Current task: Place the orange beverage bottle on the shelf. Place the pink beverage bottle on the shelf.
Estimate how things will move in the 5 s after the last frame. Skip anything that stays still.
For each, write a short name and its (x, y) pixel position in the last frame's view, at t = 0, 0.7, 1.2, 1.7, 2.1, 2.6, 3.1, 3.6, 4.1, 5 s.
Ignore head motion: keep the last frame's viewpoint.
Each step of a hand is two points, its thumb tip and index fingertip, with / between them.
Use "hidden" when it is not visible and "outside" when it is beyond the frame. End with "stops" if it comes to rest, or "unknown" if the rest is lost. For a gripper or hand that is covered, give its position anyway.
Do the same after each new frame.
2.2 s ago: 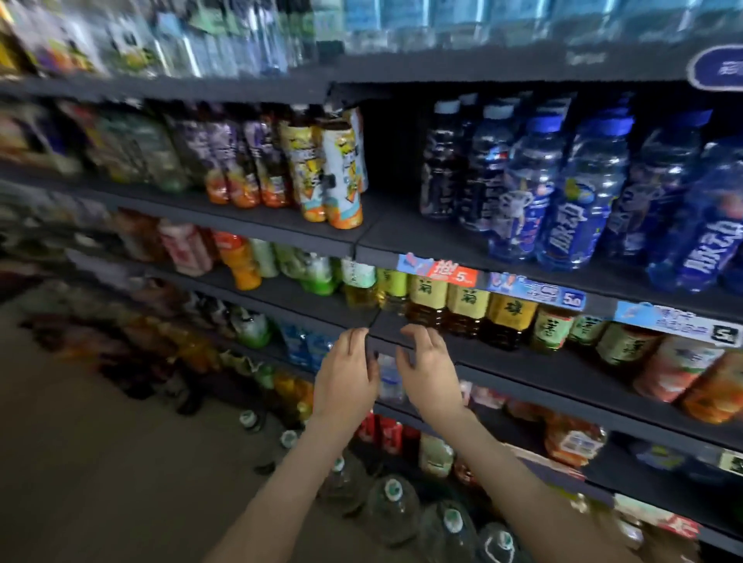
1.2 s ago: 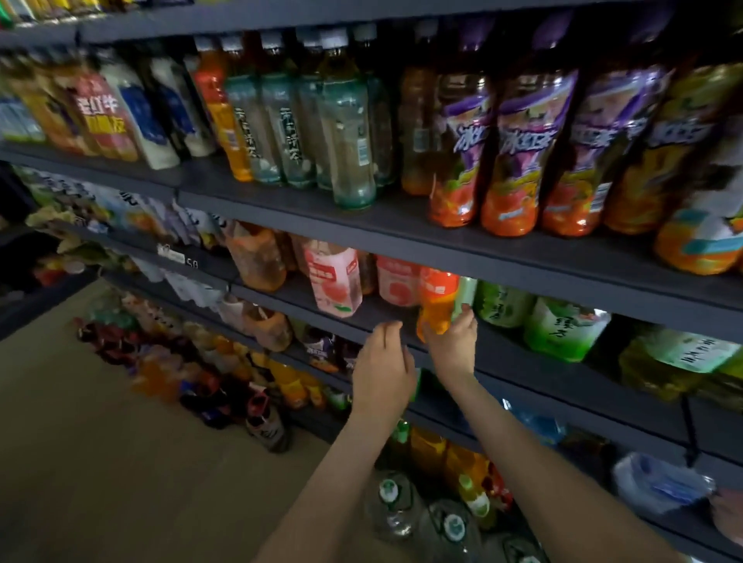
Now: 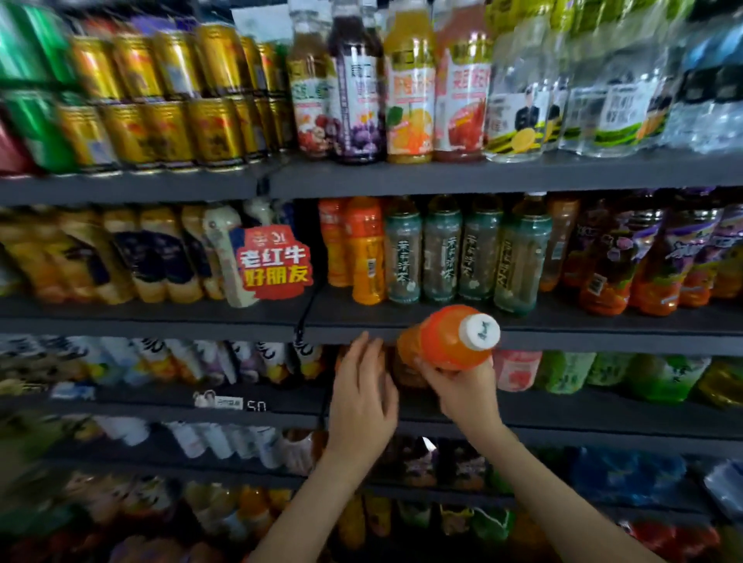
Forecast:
slim orange juice bottle: (447, 339) (342, 265) (333, 255) (329, 263) stops
pink drink bottle with pink cap: (464, 379) (464, 379) (464, 379) (464, 379) (464, 379) (464, 379) (464, 379) (464, 379) (465, 374) (662, 448)
left hand: (392, 375)/(380, 337) (296, 257)/(288, 217) (297, 254)/(279, 210) (294, 255)/(277, 210) (316, 282)/(311, 243) (490, 381)/(491, 341) (592, 420)/(586, 373) (530, 452)/(514, 408) (444, 438)/(426, 396) (634, 503)/(607, 453)
right hand: (417, 364)/(430, 345) (324, 287)/(361, 266) (317, 296)/(332, 238) (325, 306)/(330, 243) (344, 307)/(341, 256) (524, 377)/(535, 344) (665, 435)/(683, 391) (596, 466)/(608, 430) (434, 378)/(491, 355) (622, 467)/(693, 448)

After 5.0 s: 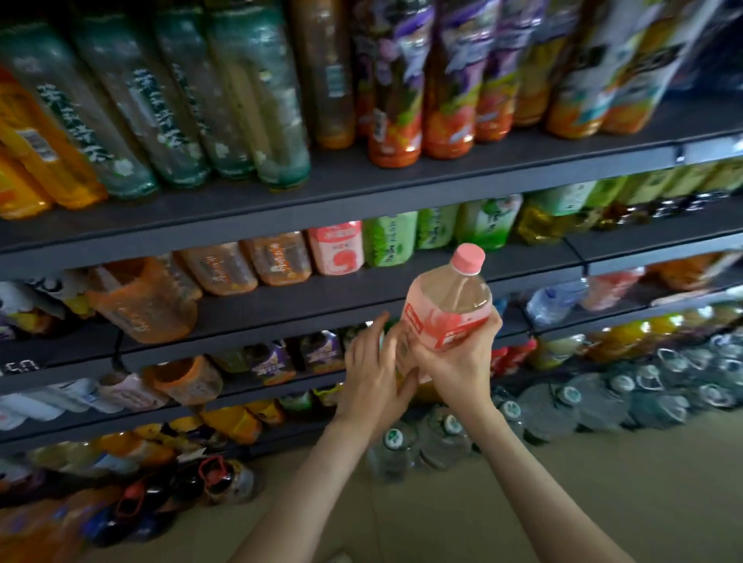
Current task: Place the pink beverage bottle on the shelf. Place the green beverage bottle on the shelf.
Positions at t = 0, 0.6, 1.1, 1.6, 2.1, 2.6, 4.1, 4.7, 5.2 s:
pink drink bottle with pink cap: (447, 308) (582, 327) (670, 344) (685, 302) (645, 272) (642, 283) stops
left hand: (416, 368)/(398, 326) (602, 371)/(564, 324) (643, 346)/(628, 328) (644, 305)/(646, 277) (612, 289)/(632, 268) (669, 312)/(652, 286) (114, 294)/(94, 278) (126, 351)/(112, 327) (290, 300)/(267, 262)
right hand: (407, 338)/(471, 301) (557, 338)/(602, 318) (653, 345)/(693, 341) (671, 306)/(706, 297) (626, 284)/(667, 265) (680, 312)/(679, 291) (140, 303)/(134, 272) (141, 340)/(173, 305) (317, 278)/(361, 259)

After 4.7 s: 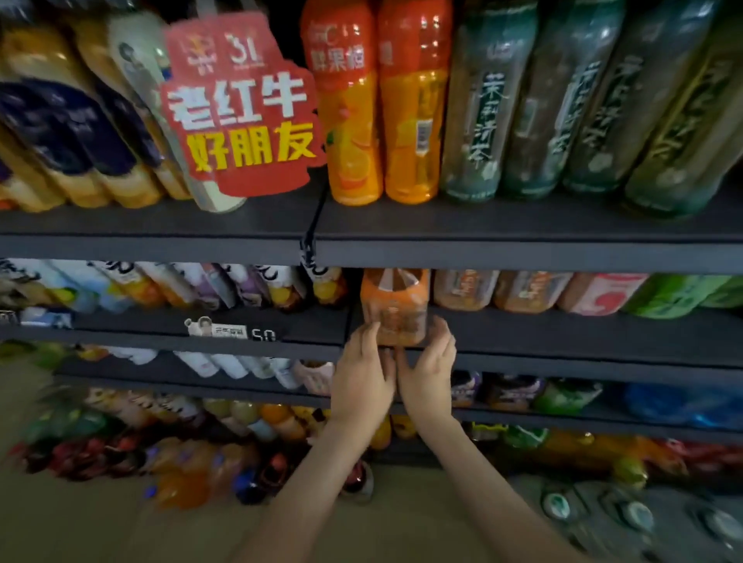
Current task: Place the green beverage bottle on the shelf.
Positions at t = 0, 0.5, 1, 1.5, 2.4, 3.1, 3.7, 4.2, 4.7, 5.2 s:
green tea bottle with green cap: outside outside outside outside outside outside outside outside (739, 457) (618, 387)
left hand: (389, 353)/(377, 325) (541, 335)/(533, 288) (573, 298)/(591, 254) (598, 307)/(598, 262) (586, 304)/(584, 264) (583, 398)/(570, 366) (723, 348)/outside outside (621, 424)/(629, 396) (567, 405)/(592, 385)
right hand: (400, 345)/(435, 315) (575, 316)/(647, 307) (594, 263)/(667, 243) (604, 267)/(676, 255) (602, 273)/(658, 249) (627, 410)/(651, 403) outside outside (692, 457)/outside (590, 402)/(650, 388)

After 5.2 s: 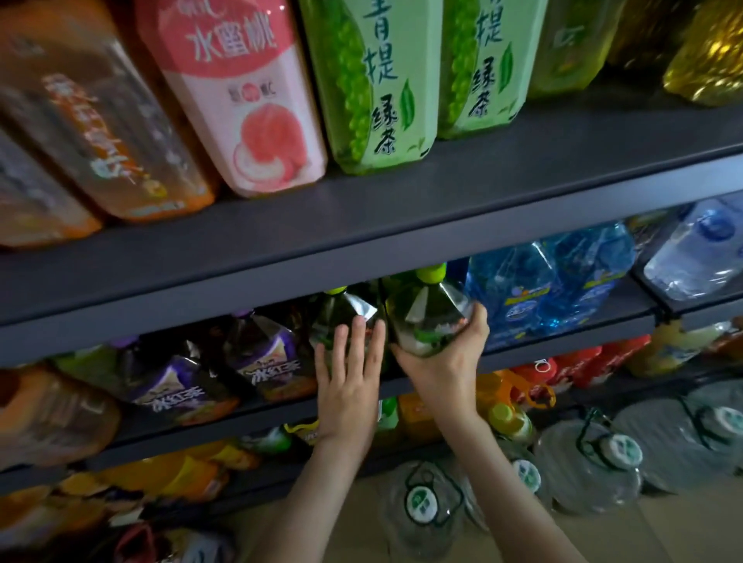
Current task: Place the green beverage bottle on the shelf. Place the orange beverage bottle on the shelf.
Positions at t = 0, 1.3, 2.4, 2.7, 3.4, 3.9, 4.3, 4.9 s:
wide orange honey tea bottle: (52, 416) (52, 416) (52, 416) (52, 416) (52, 416) (46, 409) (36, 455) outside
left hand: (356, 361)/(369, 319) (726, 93)/(713, 26) (523, 373)/(508, 308) (370, 493)/(341, 441) outside outside outside outside
right hand: (388, 346)/(463, 299) outside (579, 349)/(565, 311) (403, 444)/(394, 405) outside outside/(0, 400) outside/(4, 447) outside

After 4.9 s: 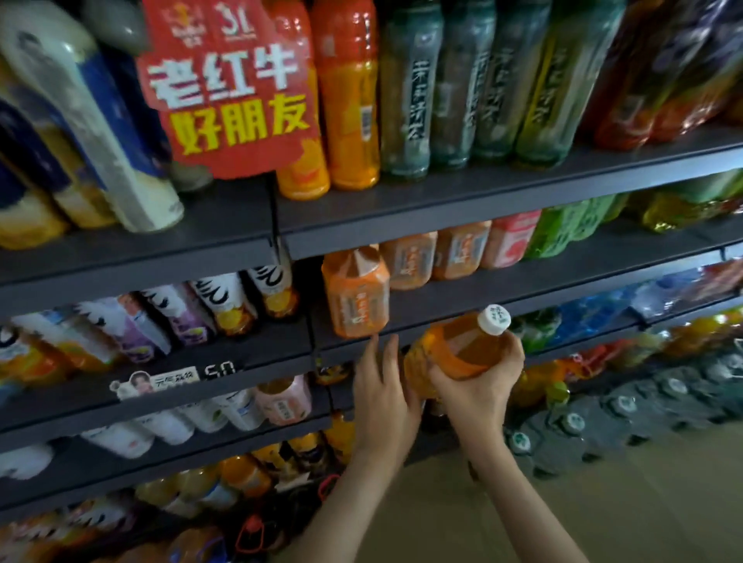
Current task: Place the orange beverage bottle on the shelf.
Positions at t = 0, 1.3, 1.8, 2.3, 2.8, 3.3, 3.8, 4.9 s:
wide orange honey tea bottle: (459, 351) (424, 274) stops
left hand: (408, 378)/(393, 335) (392, 298)/(349, 265) (388, 334)/(345, 299) (397, 403)/(385, 375) (435, 368)/(393, 347) (434, 367)/(392, 347) (440, 368)/(403, 345) (395, 346)/(357, 331)
right hand: (429, 362)/(501, 327) (421, 296)/(455, 255) (440, 330)/(466, 294) (422, 385)/(444, 355) (444, 348)/(459, 326) (442, 350)/(480, 326) (447, 365)/(480, 327) (405, 375)/(433, 344)

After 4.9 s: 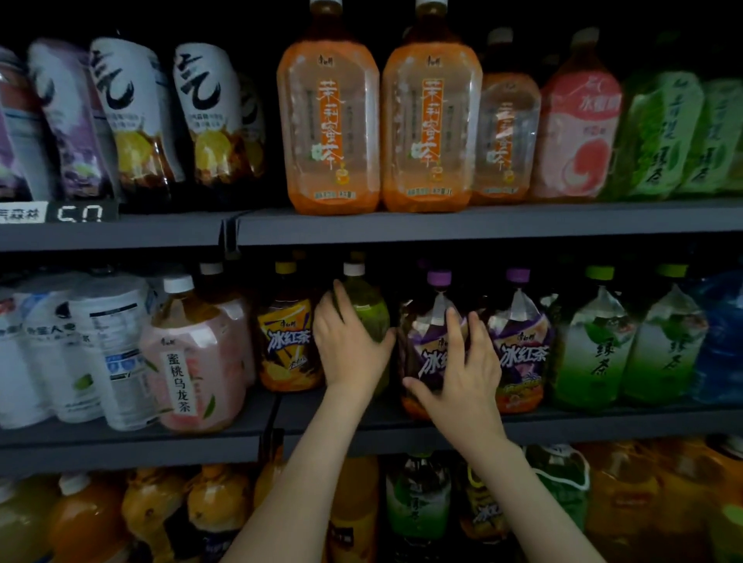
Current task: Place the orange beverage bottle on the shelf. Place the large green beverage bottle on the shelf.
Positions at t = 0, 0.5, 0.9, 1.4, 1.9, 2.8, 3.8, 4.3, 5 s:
large light green bottle with white cap: (363, 319) (330, 351) (336, 264) hidden hidden outside outside outside outside
left hand: (394, 329)/(334, 282) (372, 353)/(322, 320) (409, 335)/(322, 247) unknown
right hand: (404, 376)/(453, 309) (324, 344)/(331, 312) (310, 235)/(314, 211) outside unknown

